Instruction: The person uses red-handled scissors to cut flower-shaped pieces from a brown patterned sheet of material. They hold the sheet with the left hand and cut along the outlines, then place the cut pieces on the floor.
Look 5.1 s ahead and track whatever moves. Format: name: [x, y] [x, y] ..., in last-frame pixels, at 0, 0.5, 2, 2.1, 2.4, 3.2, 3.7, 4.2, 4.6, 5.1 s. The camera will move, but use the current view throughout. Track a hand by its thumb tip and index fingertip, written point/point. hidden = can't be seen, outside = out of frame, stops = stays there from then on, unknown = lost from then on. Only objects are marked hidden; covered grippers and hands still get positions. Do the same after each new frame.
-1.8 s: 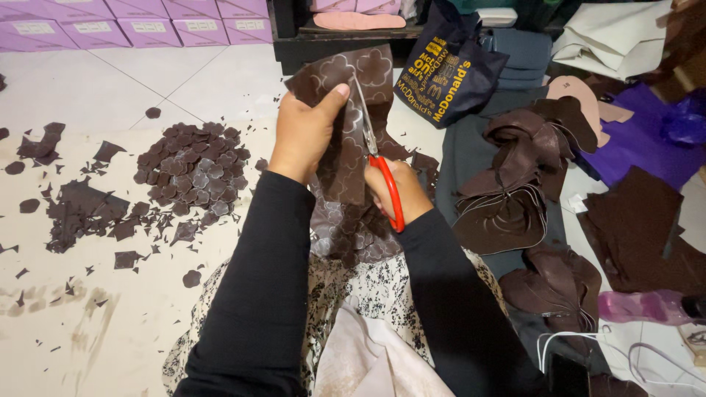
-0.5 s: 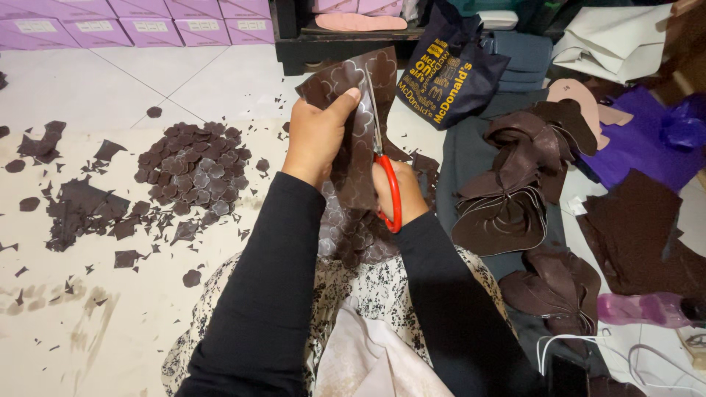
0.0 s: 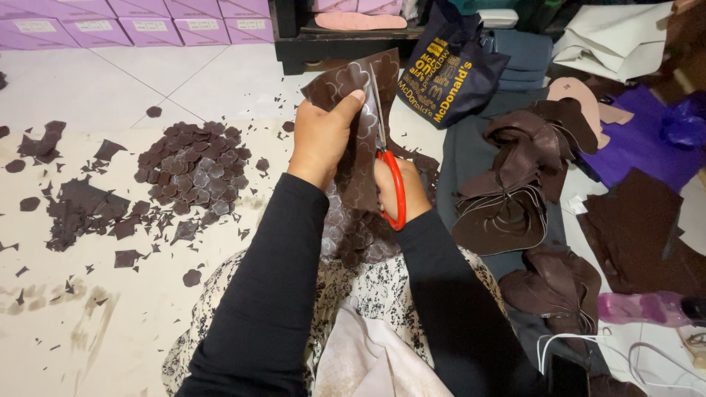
red-handled scissors: [385, 152] [389, 151] [381, 153] [384, 151] [391, 149] [444, 136] [431, 137] [378, 157] [383, 154] [384, 154]
brown flower-patterned sheet: [356, 117] [360, 123] [351, 138] [353, 137] [354, 144] [402, 107] [375, 75] [322, 56] [339, 64] [343, 66]
left hand: [360, 93]/[362, 93] [364, 101]/[364, 103] [365, 110]/[361, 109] [365, 108]/[362, 108] [368, 112]/[366, 110] [378, 147]/[390, 133] [374, 125]/[379, 96] [340, 88]/[330, 58] [351, 95]/[344, 67] [351, 93]/[346, 68]
right hand: [375, 160]/[375, 181] [378, 154]/[377, 169] [364, 153]/[370, 177] [368, 154]/[378, 181] [375, 149]/[376, 174] [408, 137]/[420, 132] [403, 133]/[403, 146] [355, 167]/[360, 176] [362, 161]/[371, 177] [375, 152]/[380, 184]

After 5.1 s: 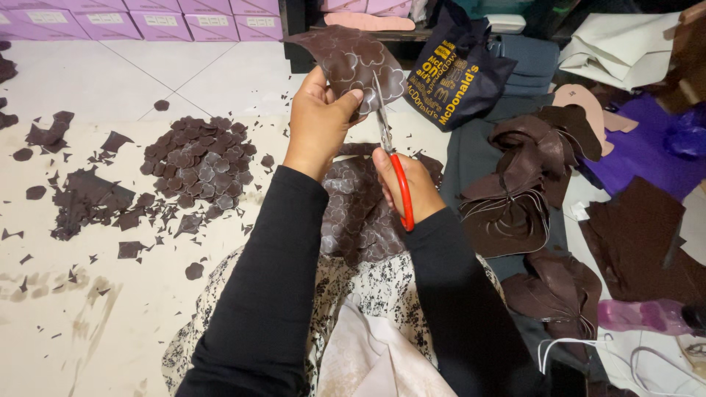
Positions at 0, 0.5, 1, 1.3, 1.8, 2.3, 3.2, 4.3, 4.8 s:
left hand: [359, 92]/[355, 66] [360, 94]/[355, 68] [359, 91]/[353, 65] [357, 90]/[352, 66] [358, 91]/[353, 63] [355, 86]/[349, 55] [368, 104]/[363, 72] [370, 118]/[365, 78] [359, 110]/[355, 81]

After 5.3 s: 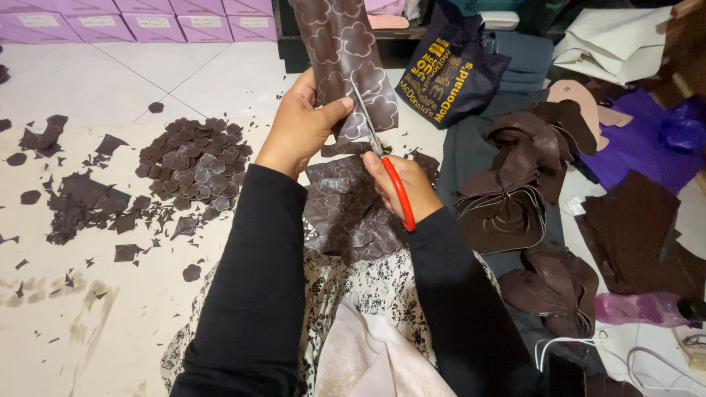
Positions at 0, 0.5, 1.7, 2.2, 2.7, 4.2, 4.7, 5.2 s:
brown flower-patterned sheet: [347, 66] [351, 68] [357, 66] [357, 65] [371, 67] [365, 79] [365, 80] [361, 87]
left hand: [350, 103]/[348, 67] [354, 107]/[351, 69] [359, 99]/[355, 64] [351, 87]/[344, 53] [366, 93]/[352, 49] [356, 100]/[348, 56] [359, 104]/[355, 64] [357, 111]/[354, 81]
right hand: [370, 155]/[382, 184] [376, 159]/[374, 187] [372, 150]/[379, 181] [372, 152]/[380, 179] [378, 145]/[379, 174] [374, 150]/[381, 180] [365, 166]/[369, 171] [367, 173]/[369, 178]

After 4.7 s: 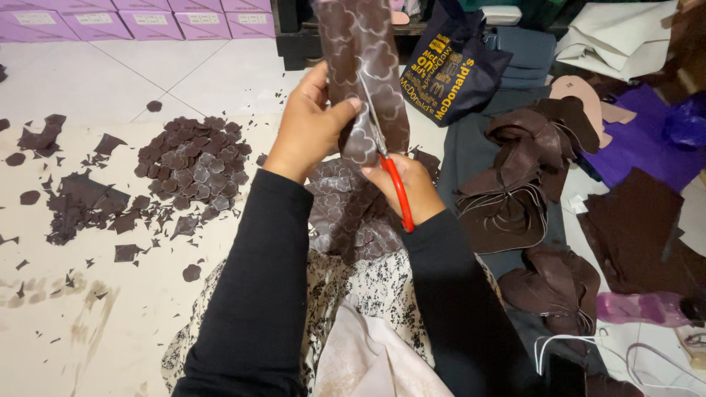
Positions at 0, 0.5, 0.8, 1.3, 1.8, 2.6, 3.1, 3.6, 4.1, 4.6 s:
brown flower-patterned sheet: [364, 79] [361, 86] [358, 87] [357, 93] [357, 86] [355, 90] [354, 89] [362, 97] [357, 96] [357, 106]
left hand: [358, 104]/[354, 63] [356, 111]/[353, 80] stops

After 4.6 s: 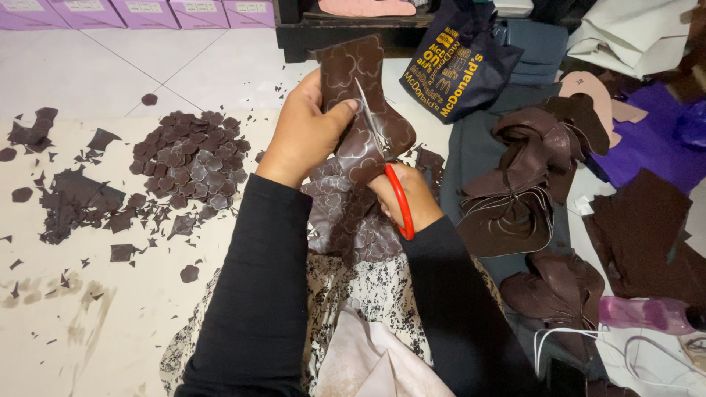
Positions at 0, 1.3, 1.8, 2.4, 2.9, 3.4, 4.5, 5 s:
brown flower-patterned sheet: [362, 108] [371, 115] [364, 114] [366, 112] [376, 117] [375, 119] [369, 132] [359, 146]
left hand: [355, 103]/[359, 78] [357, 104]/[362, 86] [353, 93]/[355, 77] [346, 87]/[345, 75] [358, 94]/[351, 79] [359, 95]/[354, 81] [367, 103]/[364, 87] [356, 104]/[352, 103]
right hand: [369, 176]/[373, 187] [377, 181]/[382, 196] [375, 176]/[381, 195] [371, 178]/[381, 199] [377, 179]/[382, 196] [374, 178]/[370, 179] [382, 185]/[375, 179] [379, 173]/[372, 177]

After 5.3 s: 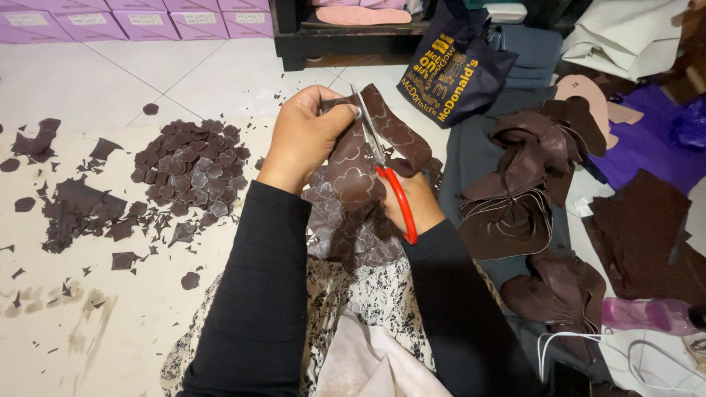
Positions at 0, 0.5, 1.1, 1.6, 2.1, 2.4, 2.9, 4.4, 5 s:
red-handled scissors: [382, 167] [382, 168] [381, 173] [373, 173] [423, 163] [546, 118] [477, 183] [440, 226] [451, 218]
brown flower-patterned sheet: [354, 152] [348, 158] [346, 169] [336, 171] [350, 193] [342, 161] [339, 203] [321, 212] [319, 216]
left hand: [353, 108]/[348, 109] [352, 113]/[348, 113] [352, 113]/[338, 119] [340, 114]/[328, 116] [353, 133]/[342, 135] [348, 143]/[335, 141] [343, 182]/[338, 178] [325, 236]/[318, 214] [277, 236]/[264, 225]
right hand: [376, 180]/[370, 176] [373, 176]/[369, 191] [370, 185]/[355, 191] [363, 183]/[363, 203] [399, 165]/[401, 186] [518, 103]/[506, 136] [453, 200]/[481, 217] [422, 243]/[445, 238] [432, 236]/[453, 233]

